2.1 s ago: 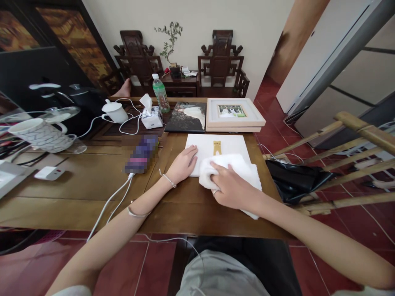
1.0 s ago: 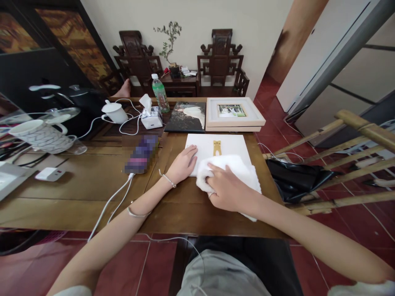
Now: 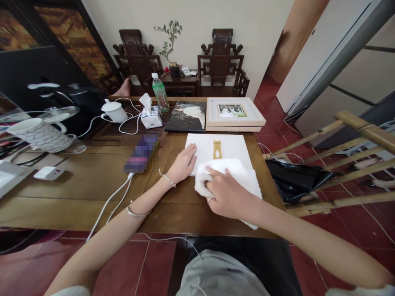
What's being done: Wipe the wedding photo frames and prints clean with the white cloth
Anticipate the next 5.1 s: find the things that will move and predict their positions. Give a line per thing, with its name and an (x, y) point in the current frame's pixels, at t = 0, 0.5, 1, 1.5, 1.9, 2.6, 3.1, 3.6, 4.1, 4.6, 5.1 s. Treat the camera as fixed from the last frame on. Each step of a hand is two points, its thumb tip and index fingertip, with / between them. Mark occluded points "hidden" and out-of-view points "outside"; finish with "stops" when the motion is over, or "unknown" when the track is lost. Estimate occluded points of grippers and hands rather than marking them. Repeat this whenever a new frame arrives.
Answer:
white cleaning cloth: (232, 178) (221, 145) (211, 165) (208, 139) (228, 140) (254, 166) (247, 148) (251, 165) (235, 148) (233, 170) (217, 144)
left hand: (196, 157)/(199, 148) (194, 151)/(198, 144) (186, 146)/(193, 139) (196, 157)/(200, 150) (196, 157)/(200, 150) (196, 157)/(200, 151) (196, 157)/(200, 151) (196, 157)/(200, 151) (196, 158)/(200, 151) (196, 157)/(201, 151) (188, 146)/(192, 140)
right hand: (213, 195)/(208, 196) (203, 146)/(202, 147) (207, 182)/(206, 185) (196, 139)/(195, 138) (222, 133)/(220, 134) (247, 168)/(246, 169) (237, 151)/(237, 152) (243, 164)/(241, 165) (219, 152)/(216, 152) (216, 176)/(212, 177) (201, 153)/(198, 153)

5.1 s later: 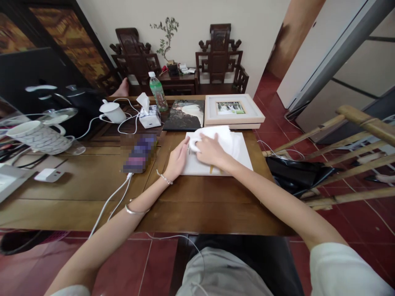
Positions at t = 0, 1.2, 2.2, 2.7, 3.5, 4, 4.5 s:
white cleaning cloth: (216, 142) (236, 140) (254, 156) (197, 154) (313, 105) (301, 141) (243, 173)
white wedding photo plaque with gold stand: (217, 155) (217, 155) (216, 153) (227, 152) (249, 134) (213, 197) (176, 165)
left hand: (187, 145)/(191, 138) (196, 157)/(200, 149) (186, 146)/(183, 138) (165, 135)/(178, 134) (208, 173)/(212, 165) (177, 215)/(173, 186) (161, 189)/(154, 170)
right hand: (200, 152)/(197, 152) (229, 132)/(227, 134) (245, 155)/(243, 157) (193, 181)/(193, 181) (292, 119)/(309, 111) (300, 143)/(301, 137) (237, 208)/(241, 202)

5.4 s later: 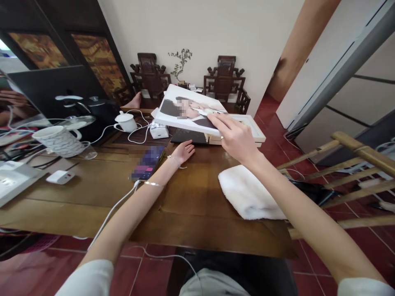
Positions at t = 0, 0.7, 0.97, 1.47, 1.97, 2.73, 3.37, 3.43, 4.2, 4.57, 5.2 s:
white cleaning cloth: (250, 194) (250, 194) (250, 194) (250, 194) (250, 194) (250, 194) (250, 194) (250, 194) (250, 194) (252, 190) (293, 193)
white wedding photo plaque with gold stand: (191, 110) (196, 119) (199, 115) (192, 107) (176, 118) (185, 127) (190, 129) stops
dark wedding photo plaque: (189, 136) (183, 137) (181, 137) (177, 159) (185, 189) (183, 192) (184, 192) (183, 192) (185, 191) (186, 191) (189, 192)
right hand: (225, 127)/(207, 115) (224, 130)/(209, 122) (226, 128)/(211, 119) (215, 122)/(203, 109) (195, 125)/(182, 118) (197, 135)/(189, 129) (201, 144)/(194, 136) (201, 144)/(194, 136) (214, 154)/(207, 148) (253, 227)/(252, 219) unknown

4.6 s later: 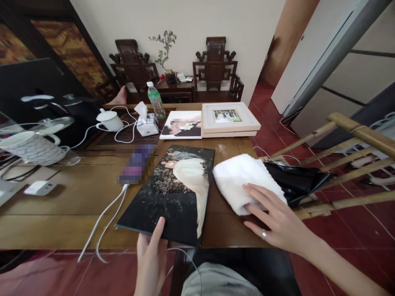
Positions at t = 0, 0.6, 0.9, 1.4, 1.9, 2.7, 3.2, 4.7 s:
white cleaning cloth: (247, 183) (288, 184) (314, 185) (317, 151) (249, 165) (248, 164) (240, 138) (240, 159)
dark wedding photo plaque: (174, 192) (178, 194) (190, 200) (206, 177) (222, 155) (218, 161) stops

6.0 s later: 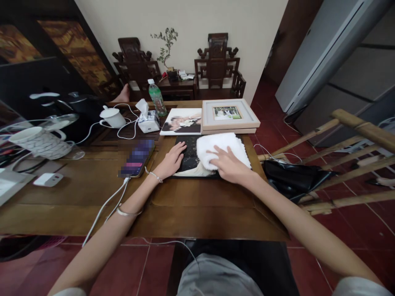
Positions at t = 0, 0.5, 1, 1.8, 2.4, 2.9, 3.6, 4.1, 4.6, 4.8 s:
white cleaning cloth: (221, 150) (243, 151) (227, 162) (204, 165) (195, 138) (232, 137) (239, 150) (238, 146) (235, 158) (227, 140)
left hand: (184, 154)/(188, 147) (186, 155)/(190, 146) (185, 154)/(189, 145) (178, 150)/(182, 139) (186, 156)/(190, 148) stops
right hand: (225, 168)/(210, 167) (245, 167)/(231, 163) (229, 182)/(213, 180) (202, 183)/(191, 186) (188, 139)/(182, 139) (234, 141)/(227, 140) (248, 156)/(240, 156) (247, 153)/(239, 153) (247, 167)/(238, 169) (233, 142)/(225, 144)

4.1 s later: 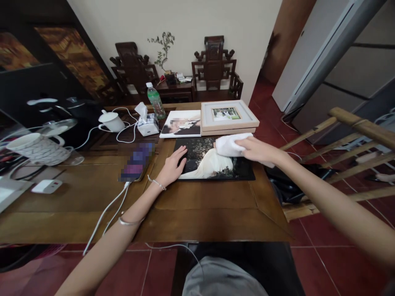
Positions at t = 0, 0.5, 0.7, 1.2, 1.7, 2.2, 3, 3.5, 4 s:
white cleaning cloth: (237, 146) (235, 158) (226, 140) (233, 166) (218, 143) (228, 166) (215, 146) (210, 157) (208, 143)
right hand: (246, 153)/(238, 154) (247, 167)/(238, 170) (232, 143)/(225, 144) (243, 180)/(233, 182) (221, 147)/(215, 149) (230, 181)/(219, 182) (214, 154)/(205, 154) (209, 168)/(200, 169) (203, 149)/(195, 150)

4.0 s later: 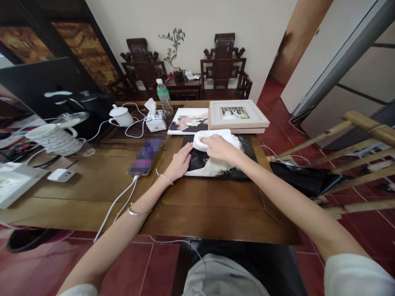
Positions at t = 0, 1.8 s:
white cleaning cloth: (216, 141) (203, 135)
right hand: (211, 148)/(203, 148) (199, 136)/(194, 134)

